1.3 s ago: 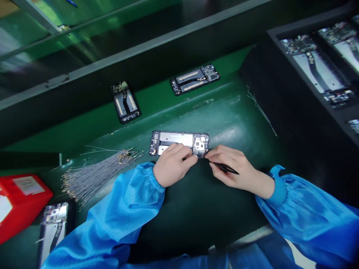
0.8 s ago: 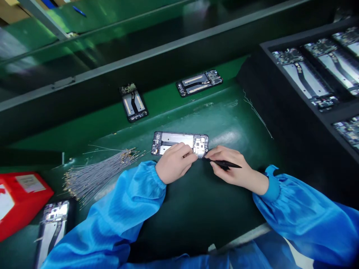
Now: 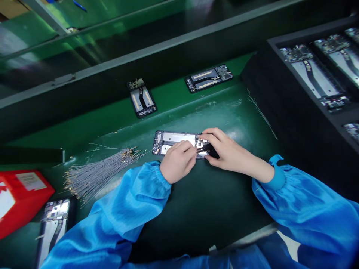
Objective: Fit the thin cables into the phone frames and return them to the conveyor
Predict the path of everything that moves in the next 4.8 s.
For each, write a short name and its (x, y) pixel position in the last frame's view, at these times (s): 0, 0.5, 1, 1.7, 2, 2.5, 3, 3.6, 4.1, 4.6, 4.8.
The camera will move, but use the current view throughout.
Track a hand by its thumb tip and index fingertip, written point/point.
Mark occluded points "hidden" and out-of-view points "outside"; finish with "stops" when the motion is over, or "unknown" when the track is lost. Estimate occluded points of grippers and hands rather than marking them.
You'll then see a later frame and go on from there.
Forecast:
black phone frame with silver interior: (142, 98) (142, 98) (142, 98) (142, 98) (142, 98) (142, 98) (142, 98) (142, 98) (142, 98) (178, 83) (180, 80)
black tweezers: (209, 149) (206, 146) (205, 146) (200, 144) (199, 143) (196, 144) (196, 143) (192, 144) (193, 147) hidden hidden
left hand: (196, 155)/(197, 157) (195, 164)/(203, 161) (186, 156)/(195, 159) (187, 158)/(195, 159) (185, 157)/(193, 159) (185, 157)/(193, 161) (186, 154)/(190, 156) (186, 153)/(190, 156) (186, 158)/(189, 161) (205, 185)/(210, 175) (204, 176)/(209, 166)
right hand: (208, 154)/(198, 139) (208, 154)/(198, 139) (205, 154)/(197, 138) (204, 155)/(197, 137) (200, 154)/(196, 135) (198, 153)/(193, 133) (197, 153)/(191, 131) (196, 151)/(188, 133) (197, 153)/(189, 136) (181, 105)/(189, 92) (177, 95)/(188, 83)

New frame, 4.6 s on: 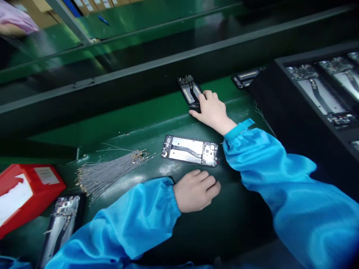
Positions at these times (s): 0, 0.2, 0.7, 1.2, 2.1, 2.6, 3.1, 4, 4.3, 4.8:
black phone frame with silver interior: (190, 151) (190, 152) (236, 86) stops
black phone frame with silver interior: (191, 93) (192, 90) (217, 107) (213, 123) (217, 146) stops
black tweezers: hidden hidden hidden hidden (193, 152) (206, 139) (208, 136) (207, 136) (206, 137) (202, 148)
left hand: (212, 192)/(217, 183) (211, 183)/(216, 173) (191, 151)/(187, 134) (166, 131)/(160, 118) (170, 152)/(171, 152) (184, 147)/(186, 148) stops
right hand: (191, 113)/(199, 101) (187, 103)/(198, 93) (218, 118)/(226, 106) (209, 142)/(216, 128) (193, 151)/(189, 151) (197, 142)/(195, 141) (198, 141)/(197, 138) (198, 142)/(196, 138) (199, 142)/(196, 140) (196, 148)/(191, 147)

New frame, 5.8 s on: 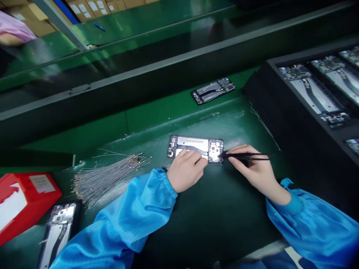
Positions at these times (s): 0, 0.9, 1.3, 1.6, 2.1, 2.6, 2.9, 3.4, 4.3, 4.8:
black tweezers: (246, 156) (247, 158) (246, 159) (247, 158) (247, 159) (243, 174) (240, 161) (218, 158) stops
left hand: (203, 165)/(201, 165) (203, 163)/(201, 165) (203, 164)/(201, 165) (204, 164)/(202, 165) (203, 164)/(201, 165) (205, 161)/(203, 163) (202, 162)/(202, 162) (199, 160)/(202, 159) (201, 174)/(211, 170) (200, 171)/(209, 167)
right hand: (230, 159)/(230, 154) (231, 163)/(231, 159) (231, 163)/(231, 158) (231, 163)/(231, 158) (231, 164)/(231, 160) (227, 170)/(226, 169) (228, 163)/(225, 163) (215, 164)/(204, 148) (217, 164)/(207, 150) (217, 164)/(207, 150)

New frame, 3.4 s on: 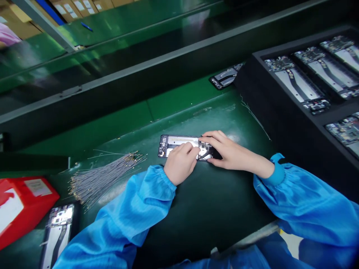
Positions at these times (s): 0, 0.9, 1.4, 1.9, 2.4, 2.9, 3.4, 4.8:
black tweezers: (212, 151) (212, 153) (213, 151) (211, 152) (209, 151) (204, 151) (204, 151) (200, 148)
left hand: (194, 154)/(197, 154) (196, 168)/(206, 163) (195, 164)/(204, 160) (198, 168)/(207, 162) (191, 159)/(200, 161) (193, 160)/(200, 160) (193, 160)/(200, 161) (187, 159)/(196, 162)
right hand: (210, 157)/(198, 142) (211, 156)/(201, 144) (212, 157)/(201, 144) (211, 156)/(201, 144) (210, 156)/(201, 145) (208, 156)/(200, 144) (208, 156)/(200, 144) (202, 156)/(199, 143)

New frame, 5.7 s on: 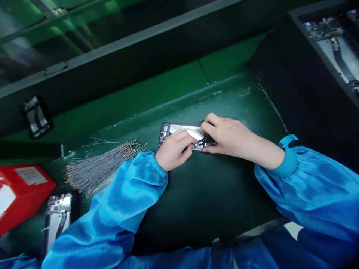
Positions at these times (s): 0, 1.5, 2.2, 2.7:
black phone frame with silver interior: (187, 137) (237, 13) stops
black phone frame with silver interior: (36, 117) (34, 98) (105, 95) (182, 120)
black tweezers: (204, 140) (202, 109) (202, 109) (183, 152)
left hand: (190, 144)/(196, 145) (89, 108)/(70, 105) (114, 115)/(100, 106) (132, 159)/(124, 142)
right hand: (204, 146)/(205, 133) (205, 107)/(205, 101) (204, 107)/(204, 102) (180, 148)/(178, 140)

